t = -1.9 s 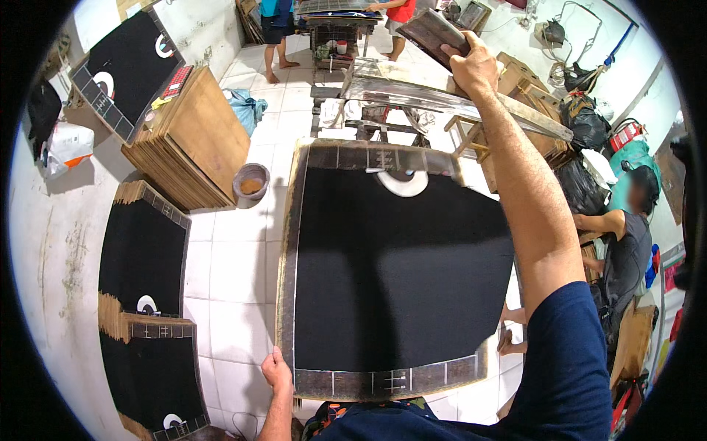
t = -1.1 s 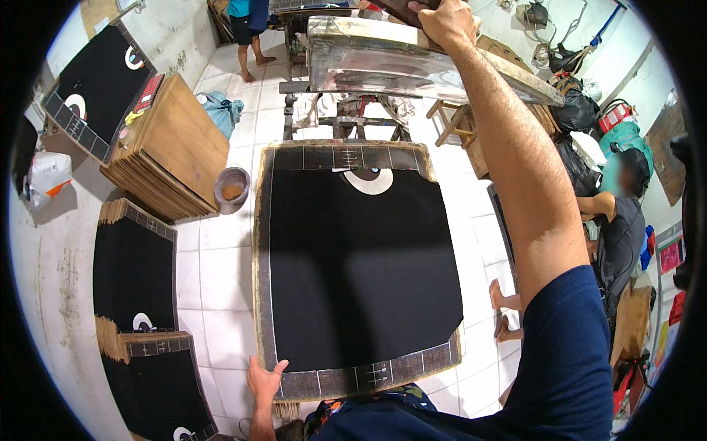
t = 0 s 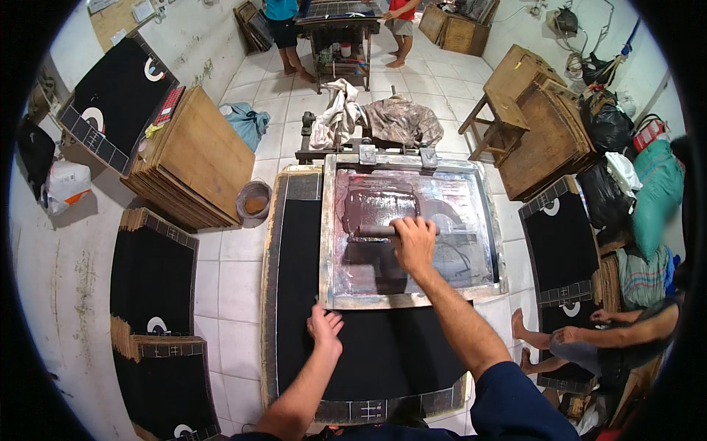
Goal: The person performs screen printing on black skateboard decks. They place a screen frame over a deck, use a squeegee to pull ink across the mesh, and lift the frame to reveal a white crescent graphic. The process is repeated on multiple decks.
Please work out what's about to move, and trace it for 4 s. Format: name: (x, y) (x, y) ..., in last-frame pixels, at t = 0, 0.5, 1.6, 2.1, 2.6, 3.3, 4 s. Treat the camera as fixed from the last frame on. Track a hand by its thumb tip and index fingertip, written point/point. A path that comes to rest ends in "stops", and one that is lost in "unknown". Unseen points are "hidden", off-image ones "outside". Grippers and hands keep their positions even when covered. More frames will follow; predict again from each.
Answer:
dark wooden squeegee: (392, 229) (384, 189) (386, 228) (386, 221) (383, 184) (409, 185) (453, 34)
ink-stained hinged screen frame: (409, 232) (407, 231) (407, 231) (407, 228) (410, 228) (426, 189) (456, 98)
left hand: (319, 299)/(328, 304) (354, 317)/(317, 291) (353, 311)/(316, 280) (351, 314)/(317, 284) (351, 315)/(317, 286) (350, 257)/(278, 214) (285, 405)/(282, 403)
right hand: (398, 238)/(393, 225) (377, 196)/(385, 183) (388, 232)/(387, 224) (386, 233)/(386, 215) (381, 195)/(383, 180) (426, 212)/(426, 187) (454, 39)/(471, 25)

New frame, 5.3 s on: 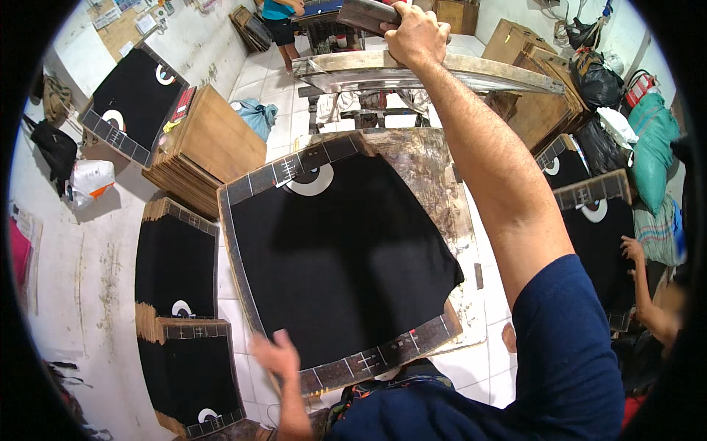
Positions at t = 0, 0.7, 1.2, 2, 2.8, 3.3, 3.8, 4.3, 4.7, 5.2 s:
dark wooden squeegee: (378, 18) (389, 33) (387, 25) (383, 13) (382, 144) (383, 167) (386, 180) (388, 176) (388, 167) (378, 137)
ink-stained hinged screen frame: (414, 75) (410, 79) (408, 65) (412, 68) (408, 183) stops
board with black fabric and white crescent: (337, 262) (392, 257) (374, 261) (371, 243) stops
left hand: (283, 338)/(264, 340) (288, 319)/(294, 332) (300, 341)/(282, 340) (314, 304)/(281, 296) (389, 265)/(372, 240) (387, 269)/(377, 243) (386, 266)/(375, 238) (375, 257)/(333, 233) stops
right hand: (388, 26)/(395, 8) (393, 27)/(401, 11) (390, 10)/outside (394, 22)/(398, 7) (383, 151)/(384, 140) (382, 169)/(386, 157) (387, 182)/(388, 171) (389, 182)/(388, 171) (390, 175)/(389, 161) (382, 143)/(383, 131)

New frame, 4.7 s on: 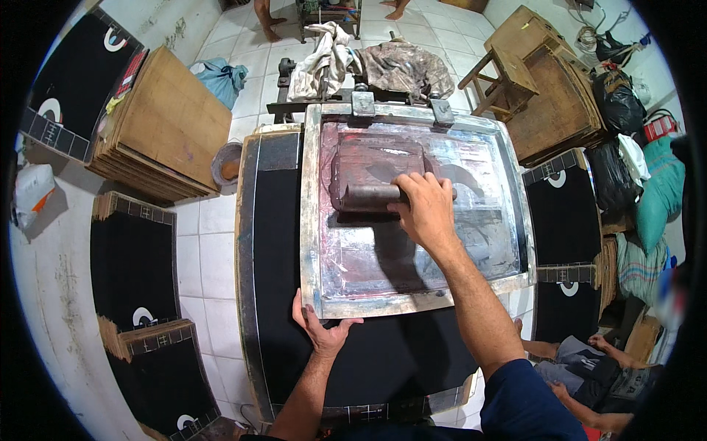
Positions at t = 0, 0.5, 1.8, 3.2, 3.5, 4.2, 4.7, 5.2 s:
dark wooden squeegee: (391, 194) (377, 136) outside outside outside outside outside outside
ink-stained hinged screen frame: (415, 207) (413, 207) (483, 76) (476, 72) (467, 70) (475, 64) (481, 65) (471, 38)
board with black fabric and white crescent: hidden hidden hidden hidden (292, 377) (311, 303) (381, 317) (363, 311)
left hand: (363, 318)/(306, 302) (363, 318)/(309, 296) (255, 372)/(258, 377) outside outside (207, 375)/(219, 378) (249, 363)/(261, 377) (269, 383)/(251, 382)
right hand: (393, 205)/(395, 185) (382, 147)/(385, 127) (515, 2)/outside (495, 5)/outside (493, 7)/outside outside outside outside

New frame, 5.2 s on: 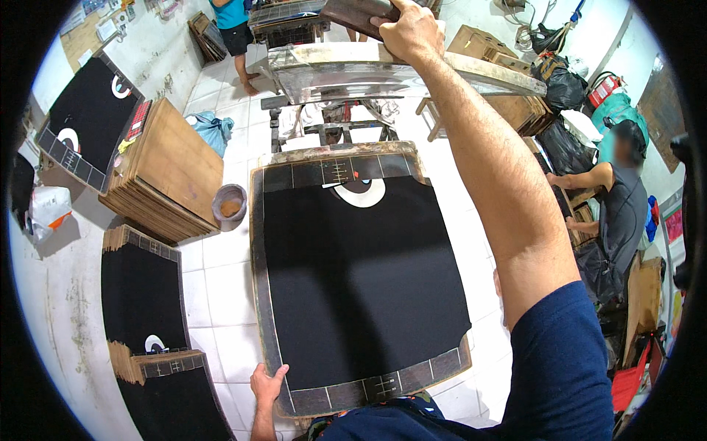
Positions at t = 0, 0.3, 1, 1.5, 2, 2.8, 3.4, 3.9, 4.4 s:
dark wooden squeegee: (370, 15) (361, 8) outside hidden hidden (375, 197) (345, 154) (355, 194) (351, 163)
ink-stained hinged screen frame: (392, 73) (389, 66) (382, 54) (368, 41) (364, 45) (391, 175) (380, 203) stops
board with black fabric and white crescent: (356, 281) (355, 274) (357, 266) (358, 273) stops
left hand: (285, 368)/(268, 372) (284, 361)/(268, 363) (285, 341)/(257, 336) (360, 170)/(347, 155) (361, 166)/(346, 160) (298, 251)/(318, 244) (351, 290)/(304, 268) (347, 290)/(304, 269) (342, 291)/(299, 272)
right hand: (381, 21)/(389, 4) (376, 5)/outside outside outside outside (397, 204)/(385, 184) (344, 161)/(345, 148) (356, 195)/(351, 186) (353, 167)/(350, 161)

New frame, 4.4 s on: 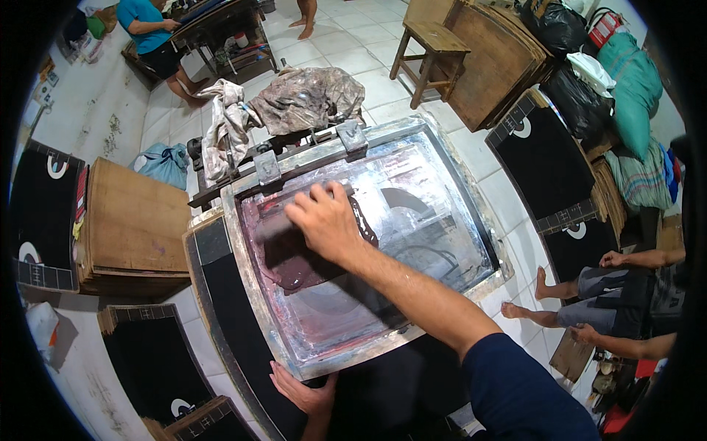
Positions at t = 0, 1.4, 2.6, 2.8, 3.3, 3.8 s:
dark wooden squeegee: (300, 214) (310, 225) (318, 250) (297, 193) (328, 279) (255, 213)
ink-stained hinged screen frame: (362, 243) (362, 243) (361, 245) (362, 246) (363, 241) (365, 156)
left hand: (336, 368)/(278, 364) (341, 368)/(282, 361) (337, 364)/(287, 366) (337, 365)/(287, 367) (335, 361)/(286, 360) (255, 364)/(179, 346)
right hand: (305, 219)/(297, 212) (313, 232)/(308, 219) (321, 252)/(314, 233) (302, 204)/(299, 181) (346, 290)/(329, 279) (328, 254)/(273, 198)

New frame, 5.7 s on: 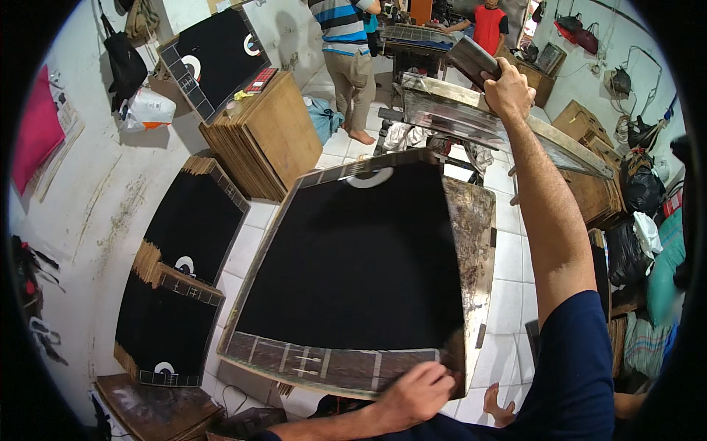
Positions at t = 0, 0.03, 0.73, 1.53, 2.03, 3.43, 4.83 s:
dark wooden squeegee: (477, 64) (476, 63) (482, 69) (480, 66) (482, 60) (433, 218) (434, 214)
ink-stained hinged screen frame: (497, 123) (496, 123) (494, 126) (490, 115) (496, 118) (449, 226) (450, 228)
board with black fabric and white crescent: (353, 273) (358, 276) (403, 274) (401, 288) (404, 281) (393, 289) (393, 289)
left hand: (429, 394)/(442, 378) (445, 400)/(459, 384) (272, 329)/(277, 343) (298, 353)/(279, 340) (304, 345)/(281, 328) (385, 289)/(364, 254) (388, 285)/(368, 254)
right hand: (486, 77)/(496, 61) (486, 78)/(496, 61) (491, 80)/(502, 66) (490, 63)/(502, 54) (490, 70)/(500, 58) (430, 224)/(436, 214) (434, 219)/(438, 209)

